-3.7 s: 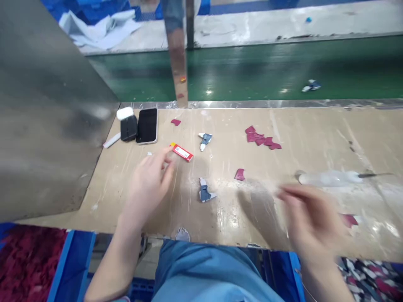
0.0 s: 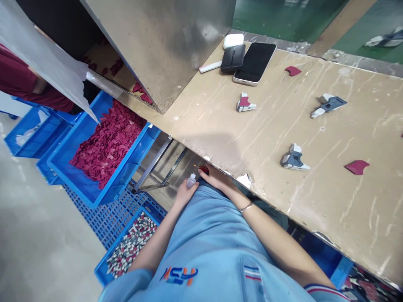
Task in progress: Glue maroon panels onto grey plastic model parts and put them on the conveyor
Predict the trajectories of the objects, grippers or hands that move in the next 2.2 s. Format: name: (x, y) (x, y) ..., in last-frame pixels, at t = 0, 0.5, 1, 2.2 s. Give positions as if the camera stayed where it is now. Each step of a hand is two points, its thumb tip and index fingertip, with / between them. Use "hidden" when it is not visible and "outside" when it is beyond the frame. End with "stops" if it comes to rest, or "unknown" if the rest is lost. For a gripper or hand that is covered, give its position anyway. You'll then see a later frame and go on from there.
translucent glue bottle with needle tip: (191, 180) (191, 180) (191, 180) outside
red lighter with yellow top: (204, 170) (204, 170) (204, 170) outside
left hand: (196, 181)/(193, 179) (196, 181)/(193, 179) (197, 181)/(193, 179) (348, 182)/(336, 165)

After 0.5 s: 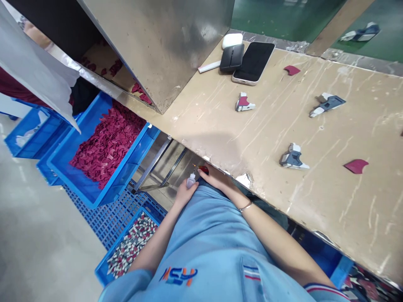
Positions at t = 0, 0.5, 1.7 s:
translucent glue bottle with needle tip: (191, 180) (191, 180) (314, 166)
red lighter with yellow top: (204, 170) (203, 170) outside
left hand: (196, 181)/(193, 179) (196, 181)/(193, 179) (346, 181)/(335, 164)

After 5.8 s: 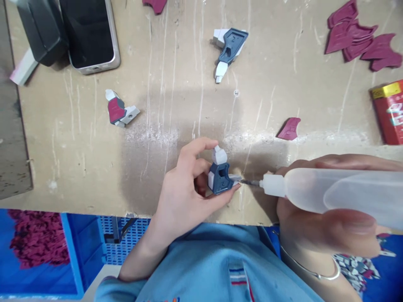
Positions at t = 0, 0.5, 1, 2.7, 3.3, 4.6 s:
grey and white plastic model part: (221, 175) (222, 177) (219, 177) (217, 176) (217, 178) (233, 193)
translucent glue bottle with needle tip: hidden (345, 188) hidden outside stops
maroon plastic panel: (289, 128) (289, 128) (289, 128) (226, 181) (219, 182) (238, 203)
left hand: (233, 185)/(218, 148) (237, 187)/(220, 149) (230, 185)/(213, 149) (228, 192)/(218, 152) (227, 187)/(212, 152) (253, 197)/(231, 160)

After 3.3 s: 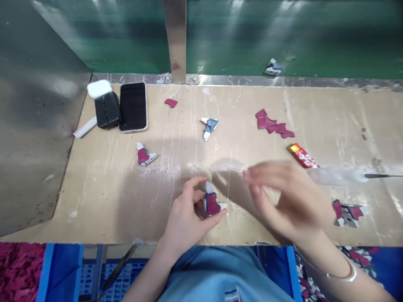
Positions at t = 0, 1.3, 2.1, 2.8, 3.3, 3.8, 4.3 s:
grey and white plastic model part: (211, 202) (220, 208) (227, 212) (229, 209) (230, 211) (229, 211) (227, 209)
maroon plastic panel: (213, 205) (223, 212) (229, 214) stops
left hand: (219, 209)/(206, 183) (235, 213)/(217, 186) (238, 215)/(225, 191) (248, 220)/(219, 186) (245, 221)/(224, 191) (247, 226)/(216, 189) (240, 220)/(218, 185)
right hand: (245, 179)/(232, 178) (221, 229)/(218, 193) (232, 218)/(219, 198) (231, 221)/(220, 192) (226, 217)/(224, 196) (232, 219)/(230, 191) (233, 216)/(230, 190)

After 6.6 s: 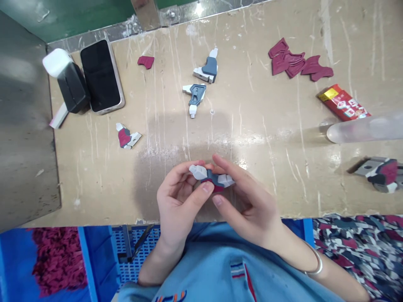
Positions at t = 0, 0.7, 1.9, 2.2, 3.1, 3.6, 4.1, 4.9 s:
grey and white plastic model part: (212, 178) (214, 176) (213, 179) (217, 191) (223, 190) (222, 202) (229, 216) (223, 235)
maroon plastic panel: (214, 186) (214, 183) (210, 183) (215, 200) (222, 198) (219, 198) (223, 206) (218, 224)
left hand: (215, 181)/(202, 164) (217, 180)/(204, 164) (223, 191)/(210, 155) (218, 200)/(222, 186) (221, 197)/(191, 197) (229, 208)/(218, 196) (238, 229)/(218, 210) (245, 254)/(206, 232)
right hand: (212, 192)/(207, 152) (218, 189)/(212, 151) (216, 197)/(219, 185) (217, 196)/(217, 179) (218, 193)/(224, 190) (218, 199)/(217, 180) (227, 227)/(218, 212) (233, 251)/(228, 233)

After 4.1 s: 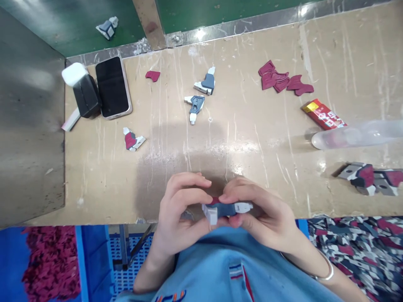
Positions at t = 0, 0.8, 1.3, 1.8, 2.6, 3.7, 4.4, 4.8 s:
grey and white plastic model part: (224, 210) (219, 227) (219, 227) (220, 233) (224, 230) (228, 209) (229, 192) (226, 191)
maroon plastic panel: (219, 201) (214, 218) (214, 217) (217, 223) (219, 219) (225, 205) (226, 196) (225, 199)
left hand: (232, 222)/(214, 204) (238, 245)/(203, 225) (237, 243)/(200, 226) (234, 262)/(192, 220) (236, 262)/(192, 216) (220, 212)/(211, 238) (233, 224)/(209, 171) (229, 203)/(201, 175)
right hand: (222, 220)/(214, 206) (226, 238)/(223, 226) (223, 248)/(222, 226) (215, 273)/(224, 232) (216, 257)/(224, 228) (222, 209)/(239, 190) (231, 202)/(257, 204) (226, 198)/(243, 184)

